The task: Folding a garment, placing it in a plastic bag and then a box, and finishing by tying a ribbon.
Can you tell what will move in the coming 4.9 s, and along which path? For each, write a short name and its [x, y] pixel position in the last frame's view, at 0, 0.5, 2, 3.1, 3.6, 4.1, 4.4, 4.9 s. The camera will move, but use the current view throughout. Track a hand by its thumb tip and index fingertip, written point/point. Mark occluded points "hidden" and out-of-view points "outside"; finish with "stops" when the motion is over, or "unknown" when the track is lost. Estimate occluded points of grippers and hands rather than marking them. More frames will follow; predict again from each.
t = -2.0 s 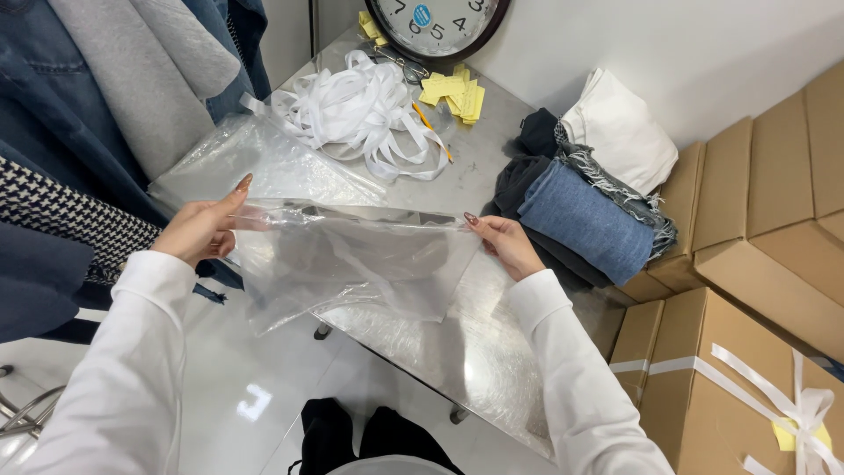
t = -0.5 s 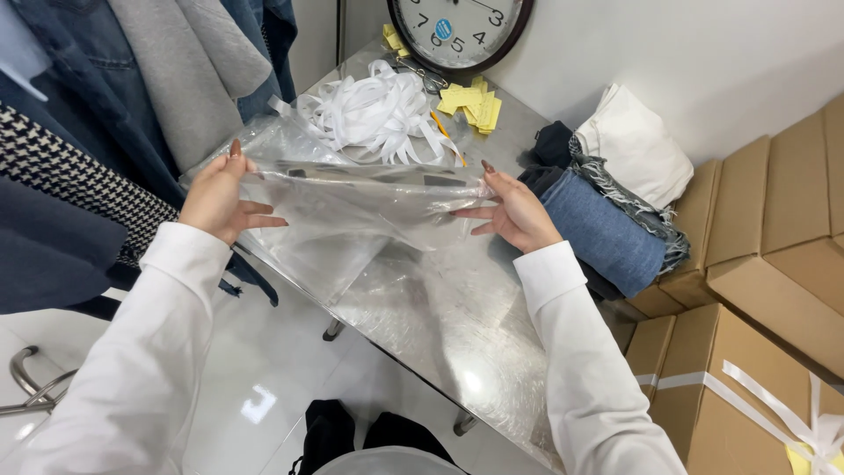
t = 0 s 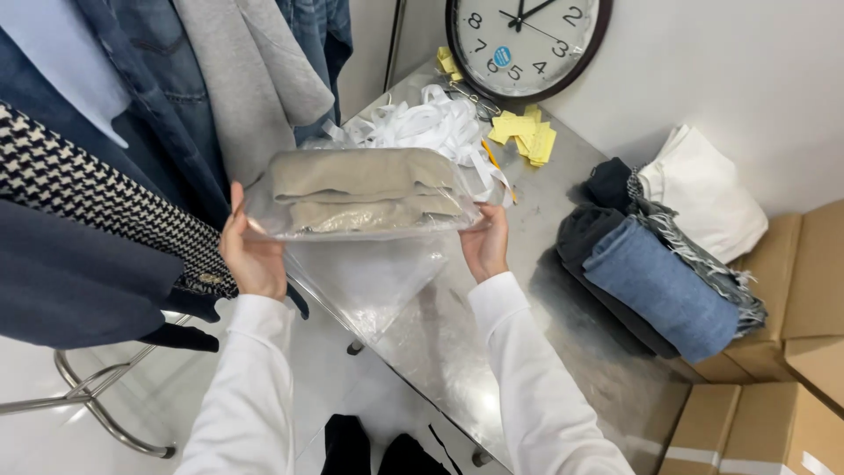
beige garment in clear plastic bag: [363, 193] [361, 243] [379, 248] stops
left hand: [242, 212]/[253, 203] [270, 286]/[276, 300] [318, 221]/[322, 210] [676, 416]/[656, 434] outside outside outside outside
right hand: [484, 200]/[479, 192] [476, 256]/[469, 259] [533, 283]/[524, 278] outside outside outside outside outside

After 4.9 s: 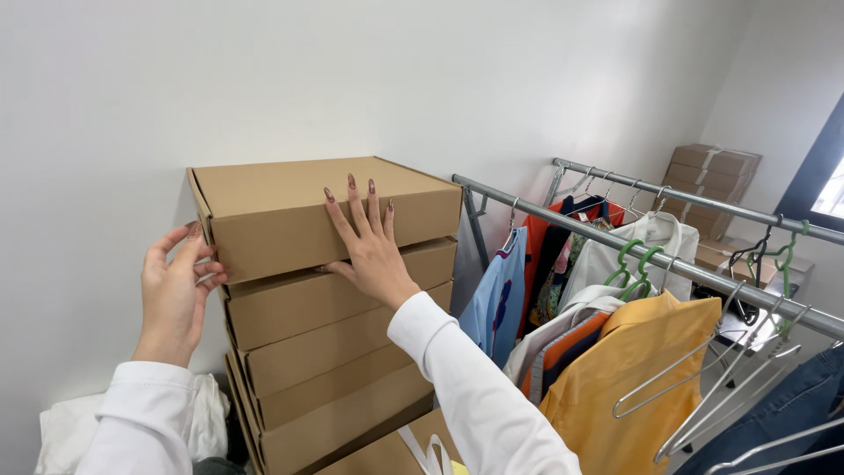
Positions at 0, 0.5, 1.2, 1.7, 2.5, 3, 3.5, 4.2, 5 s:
brown cardboard mailer box: [327, 208] [308, 220] [190, 309] outside outside outside outside outside outside
left hand: [195, 232]/[186, 230] [174, 240]/[151, 239] outside outside unknown
right hand: [328, 265]/[328, 197] [347, 290]/[334, 226] [331, 384]/[304, 351] outside outside outside outside outside outside

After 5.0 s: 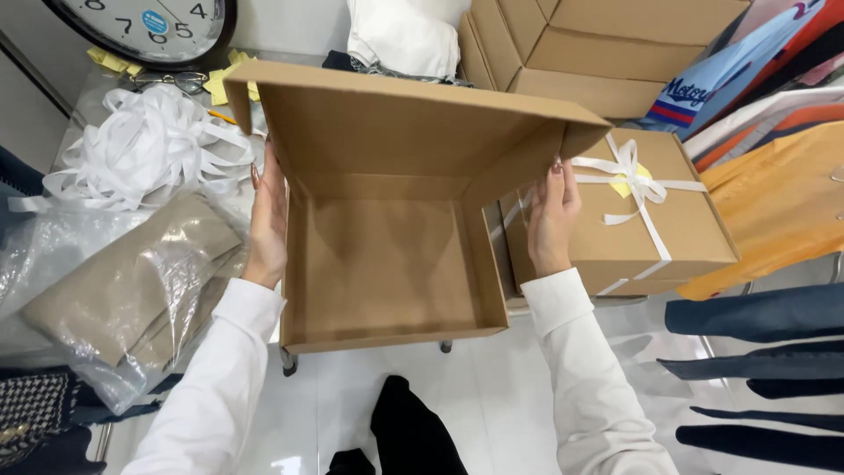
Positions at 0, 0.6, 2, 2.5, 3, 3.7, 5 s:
beige garment in clear plastic bag: [139, 284] [139, 284] [139, 284] [147, 295] [146, 294] [117, 284] [386, 281]
brown cardboard mailer box: [389, 218] [386, 176] stops
left hand: [263, 179]/[271, 142] [280, 122]/[274, 103] [32, 287]/outside [71, 330]/[43, 348] [75, 331]/[51, 371] [20, 302]/[48, 322] [335, 240]/[327, 248]
right hand: [557, 164]/[567, 149] [491, 109]/[507, 88] [208, 176]/[193, 141] [170, 215]/[214, 207] [168, 217]/[213, 211] [156, 205]/[197, 195] [449, 261]/[470, 260]

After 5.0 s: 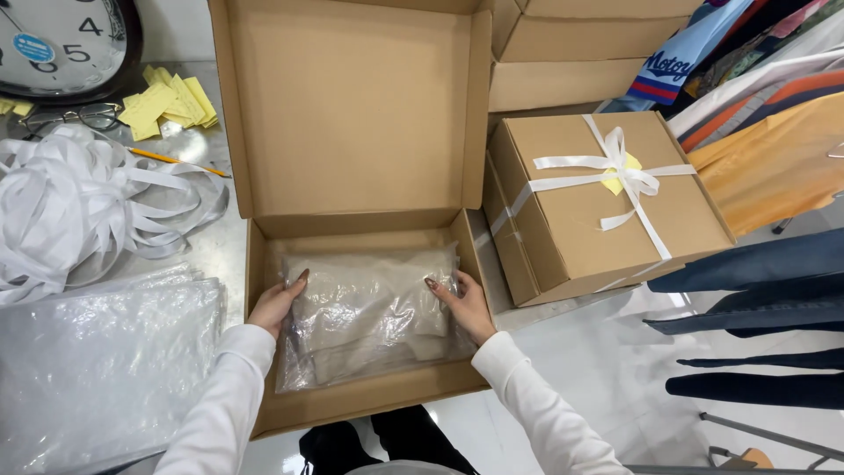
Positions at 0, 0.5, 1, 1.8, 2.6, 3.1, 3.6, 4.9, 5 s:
brown cardboard mailer box: [359, 224] [358, 220] [356, 219] [335, 205] [362, 294] [358, 298] [347, 277] [378, 308] [372, 287]
left hand: [305, 277]/[298, 283] [236, 217]/[224, 228] [237, 189]/[237, 191] [223, 239]/[222, 228] [203, 340]/[168, 274] [242, 405]/[263, 376] [247, 387]/[257, 376] [154, 359]/[157, 300] [151, 321]/[152, 266]
right hand: [433, 283]/[454, 272] [481, 206]/[488, 194] [465, 173]/[467, 186] [451, 193]/[457, 169] [530, 246]/[532, 217] [516, 323]/[498, 314] [491, 330]/[469, 320] [586, 273]/[560, 223] [590, 263]/[566, 216]

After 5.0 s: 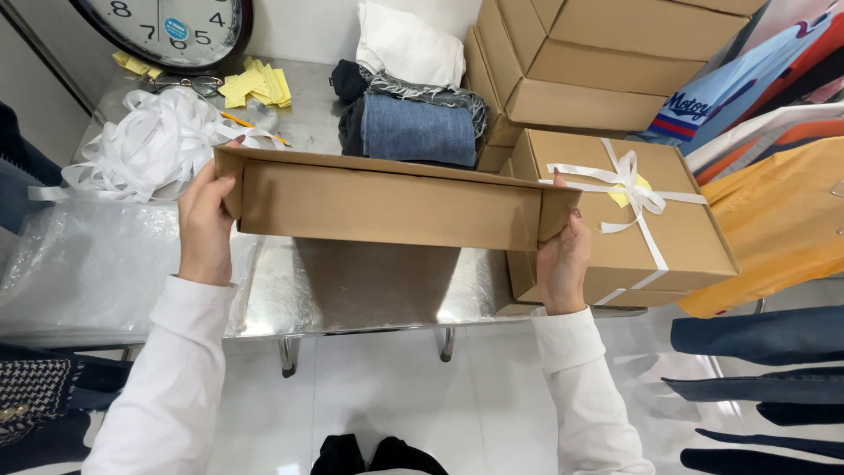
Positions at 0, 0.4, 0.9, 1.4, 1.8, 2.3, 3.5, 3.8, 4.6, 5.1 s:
brown cardboard mailer box: [392, 202] [391, 176] [388, 176] [389, 217] [378, 226] [377, 230] stops
length of white ribbon: hidden hidden hidden hidden hidden hidden [230, 138] [239, 156] [232, 134] [276, 151]
left hand: [232, 176]/[240, 143] [239, 139]/[237, 108] [260, 161]/[246, 135] [277, 235]/[257, 206] [277, 266]/[273, 270] [296, 283]/[282, 275] [165, 207]/[161, 206] [149, 199]/[155, 202] [204, 140]/[259, 163] [219, 142]/[227, 135]
right hand: [575, 213]/[562, 176] [565, 169]/[552, 141] [538, 187]/[541, 162] [517, 241]/[527, 224] [494, 270]/[490, 273] [463, 288]/[466, 282] [267, 185]/[265, 185] [267, 187]/[257, 173] [234, 115]/[235, 127] [331, 139]/[334, 149]

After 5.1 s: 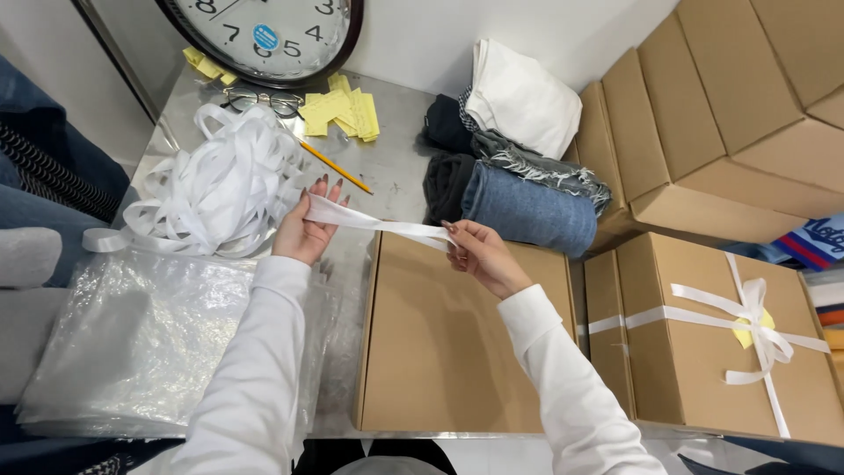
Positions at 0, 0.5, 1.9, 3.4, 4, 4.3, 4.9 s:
length of white ribbon: [380, 224] [441, 253] [449, 308] [493, 308] [446, 314] [438, 305] [439, 313]
left hand: [306, 189]/[316, 183] [317, 175]/[332, 169] [422, 238]/[434, 237] [393, 222]/[409, 222] [452, 329]/[461, 339] [434, 315]/[445, 308] [402, 259]/[420, 248]
right hand: [449, 228]/[449, 237] [567, 295]/[569, 314] [454, 326]/[452, 295] [583, 339]/[587, 326] [453, 268]/[429, 264] [431, 271]/[419, 256] [432, 290]/[423, 296]

